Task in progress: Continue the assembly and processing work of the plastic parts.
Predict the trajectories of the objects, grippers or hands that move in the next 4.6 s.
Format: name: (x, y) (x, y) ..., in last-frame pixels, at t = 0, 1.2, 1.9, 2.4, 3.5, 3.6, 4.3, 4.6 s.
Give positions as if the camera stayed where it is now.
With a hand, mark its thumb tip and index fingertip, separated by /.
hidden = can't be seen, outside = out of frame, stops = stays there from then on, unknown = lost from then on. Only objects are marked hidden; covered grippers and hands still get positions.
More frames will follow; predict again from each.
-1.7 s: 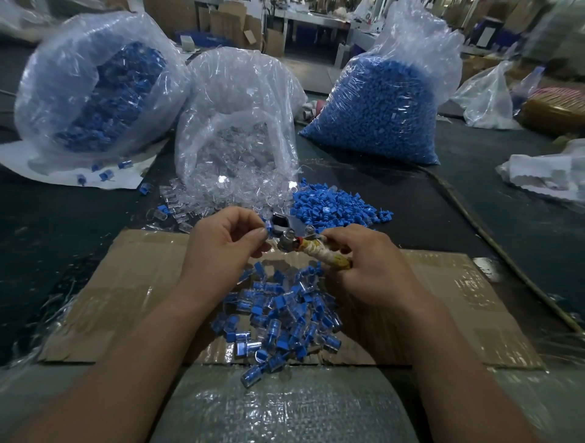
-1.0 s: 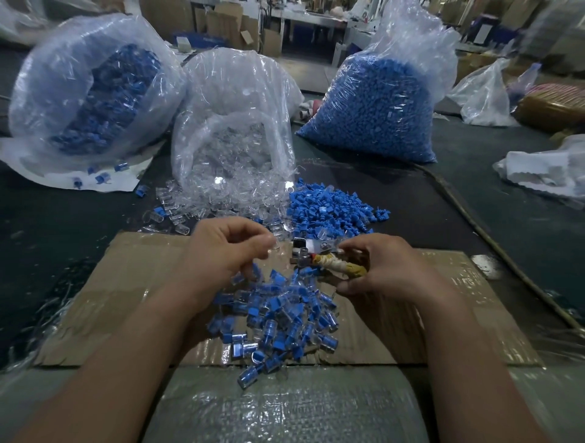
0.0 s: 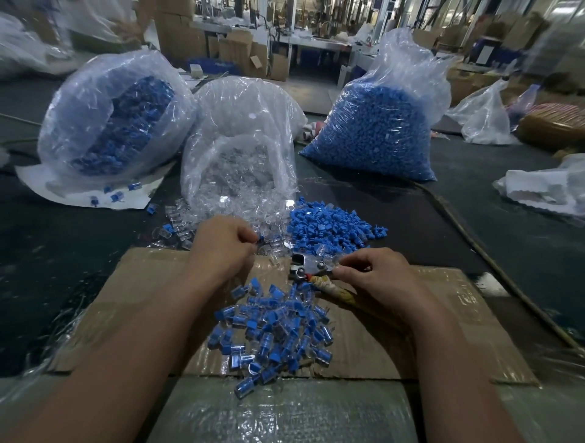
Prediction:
small clear plastic shell: hidden (247, 257) (261, 260) (267, 252) (266, 261) (267, 262) stops
left hand: (255, 242)/(261, 236) (247, 266)/(242, 250) (256, 261)/(258, 254) (265, 258)/(265, 253) (264, 271)/(265, 265) (265, 273)/(265, 267) (266, 272)/(267, 268) (262, 265)/(262, 259)
right hand: (330, 267)/(332, 266) (333, 236)/(331, 234) (311, 233)/(302, 222) (268, 260)/(265, 252) (262, 271)/(260, 244) (264, 270)/(262, 246) (268, 271)/(264, 250) (322, 260)/(331, 247)

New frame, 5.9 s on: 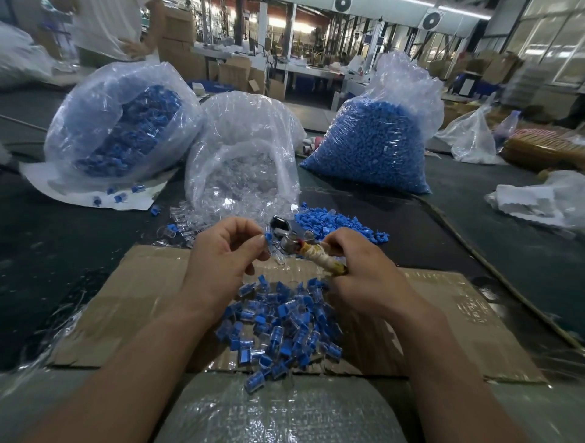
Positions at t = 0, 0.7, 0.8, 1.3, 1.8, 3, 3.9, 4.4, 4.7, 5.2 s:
pliers with yellow taped and red handles: (317, 254) (316, 259) (316, 260) (315, 264) (313, 262) (332, 275) (332, 279) (332, 280) (343, 285) (343, 285)
small clear plastic shell: hidden hidden hidden hidden hidden hidden hidden (243, 249) (247, 247) (255, 243)
left hand: (261, 238)/(267, 239) (261, 240)/(267, 240) (264, 242)/(268, 242) (260, 243)/(266, 243) (259, 242)/(265, 242) (234, 230)/(238, 222) (235, 241)/(242, 232) (241, 247)/(245, 246) (239, 238)/(247, 229) (248, 242)/(255, 243)
right hand: (327, 277)/(319, 252) (322, 279)/(312, 260) (325, 281)/(311, 262) (325, 283)/(309, 266) (326, 282)/(312, 266) (326, 300)/(328, 259) (325, 299)/(329, 255) (323, 301)/(328, 255) (333, 264)/(337, 248) (377, 241)/(371, 226)

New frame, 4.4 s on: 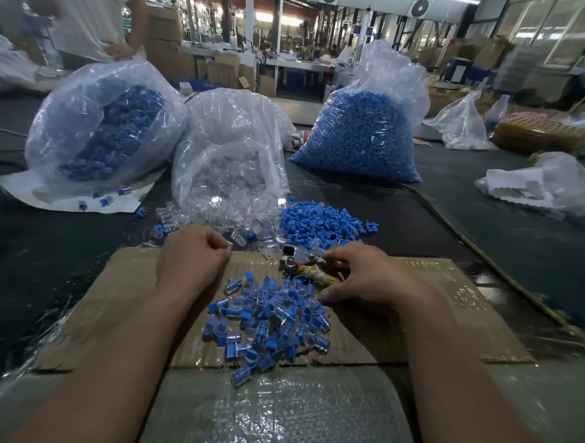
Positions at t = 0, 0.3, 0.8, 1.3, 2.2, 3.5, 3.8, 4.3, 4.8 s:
pliers with yellow taped and red handles: (320, 272) (331, 277) stops
small clear plastic shell: (229, 246) (233, 243) (240, 239) (248, 234) (269, 246) (276, 252) stops
small blue plastic insert: hidden hidden hidden hidden (274, 243) (278, 253) (279, 257) (273, 248) (275, 249)
left hand: (227, 244)/(232, 243) (224, 236)/(232, 226) (232, 239)/(239, 239) (245, 232)/(246, 235) (267, 247)/(267, 241) (273, 258)/(279, 253) (273, 262)/(278, 258) (267, 250)/(267, 249) (270, 250)/(270, 250)
right hand: (311, 294)/(316, 248) (320, 257)/(325, 241) (365, 232)/(359, 217) (357, 243)/(353, 237) (271, 255)/(269, 238) (273, 263)/(272, 243) (271, 266)/(272, 245) (323, 260)/(324, 239) (305, 261)/(304, 224)

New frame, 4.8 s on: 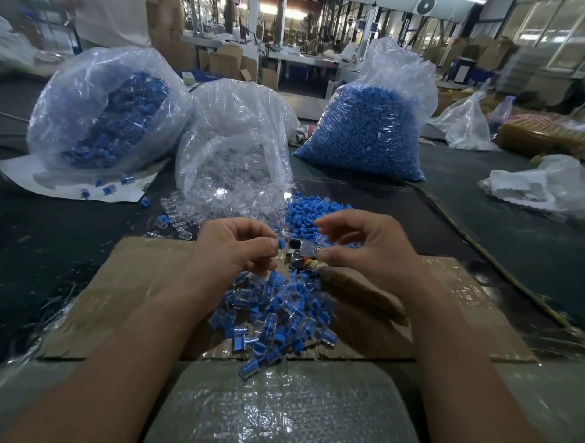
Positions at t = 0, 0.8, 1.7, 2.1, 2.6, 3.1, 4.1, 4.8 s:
pliers with yellow taped and red handles: (334, 272) (334, 272) (324, 235) (308, 240) (310, 244) (307, 246) (316, 266) (324, 273)
small clear plastic shell: (281, 249) (281, 250) (268, 238) (261, 227) (262, 229) (258, 229) hidden hidden
small blue plastic insert: (282, 243) (282, 245) (264, 230) (256, 220) (259, 224) (254, 225) hidden hidden
left hand: (276, 244)/(276, 244) (277, 248)/(275, 245) (256, 232)/(260, 231) (250, 220)/(256, 219) (253, 225)/(259, 222) (249, 224)/(256, 224) (275, 239)/(274, 249) (251, 235)/(253, 216)
right hand: (311, 256)/(311, 219) (311, 250)/(317, 220) (330, 250)/(335, 240) (304, 253)/(311, 236) (307, 258)/(304, 238) (315, 260)/(304, 243) (314, 285)/(311, 242) (315, 290)/(313, 241)

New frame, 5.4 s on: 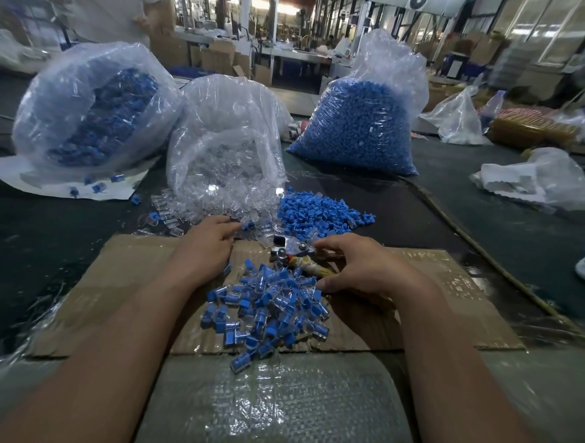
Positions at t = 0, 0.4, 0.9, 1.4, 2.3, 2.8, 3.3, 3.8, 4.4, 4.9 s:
small clear plastic shell: hidden hidden (234, 238) (237, 230) (255, 231) (258, 233) (259, 231) (258, 231) (263, 228) (272, 232)
small blue plastic insert: hidden hidden hidden hidden hidden hidden hidden hidden (305, 216) (274, 230)
left hand: (229, 229)/(241, 216) (232, 232)/(232, 222) (228, 231)/(235, 218) (235, 231)/(231, 215) (254, 226)/(254, 233) (256, 227)/(256, 232) (256, 227)/(257, 231) (254, 226)/(254, 231) (255, 228)/(258, 223) (268, 242)/(275, 231)
right hand: (309, 281)/(306, 235) (310, 282)/(307, 236) (310, 283)/(306, 236) (313, 280)/(308, 238) (348, 232)/(341, 227) (343, 236)/(340, 226) (350, 226)/(342, 228) (341, 235)/(334, 230) (297, 221)/(295, 208) (268, 239)/(259, 222)

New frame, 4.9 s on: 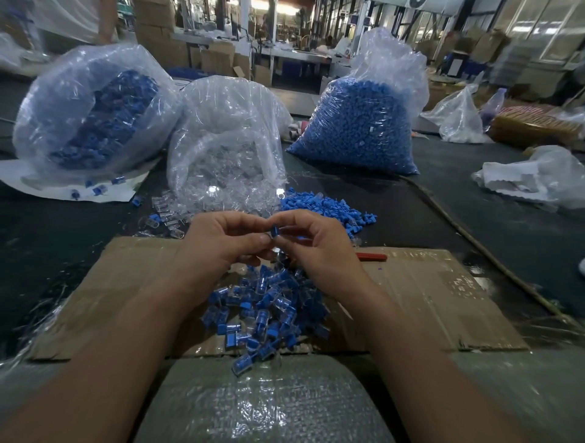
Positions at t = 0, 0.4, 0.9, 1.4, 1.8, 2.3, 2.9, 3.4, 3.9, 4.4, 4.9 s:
pliers with yellow taped and red handles: (361, 260) (361, 260) (361, 260) (361, 260) (361, 260) (361, 260) (317, 256) (312, 226) (299, 237) (298, 241) (307, 241)
small clear plastic shell: (272, 234) (271, 235) (276, 235) (275, 236) (271, 242) (267, 236) (268, 235) (263, 226) (257, 223) (252, 224) (251, 222)
small blue plastic insert: (275, 231) (274, 234) (279, 234) (278, 235) (273, 242) (265, 230) (264, 228) (258, 217) (253, 216) (249, 219) (248, 214)
left hand: (269, 243)/(276, 232) (269, 242)/(274, 234) (272, 245)/(279, 234) (271, 247)/(276, 236) (271, 246)/(273, 240) (261, 235)/(268, 230) (260, 235)/(264, 229) (252, 220)/(255, 215) (248, 218)/(253, 213) (245, 219)/(250, 216) (242, 216)/(244, 209)
right hand: (269, 240)/(260, 224) (266, 249)/(262, 224) (273, 246)/(270, 229) (274, 244)/(268, 224) (273, 248)/(268, 228) (332, 253)/(333, 230) (329, 272)/(326, 264) (307, 240)/(317, 225) (297, 251)/(303, 238) (300, 252)/(302, 243) (314, 255)/(305, 233)

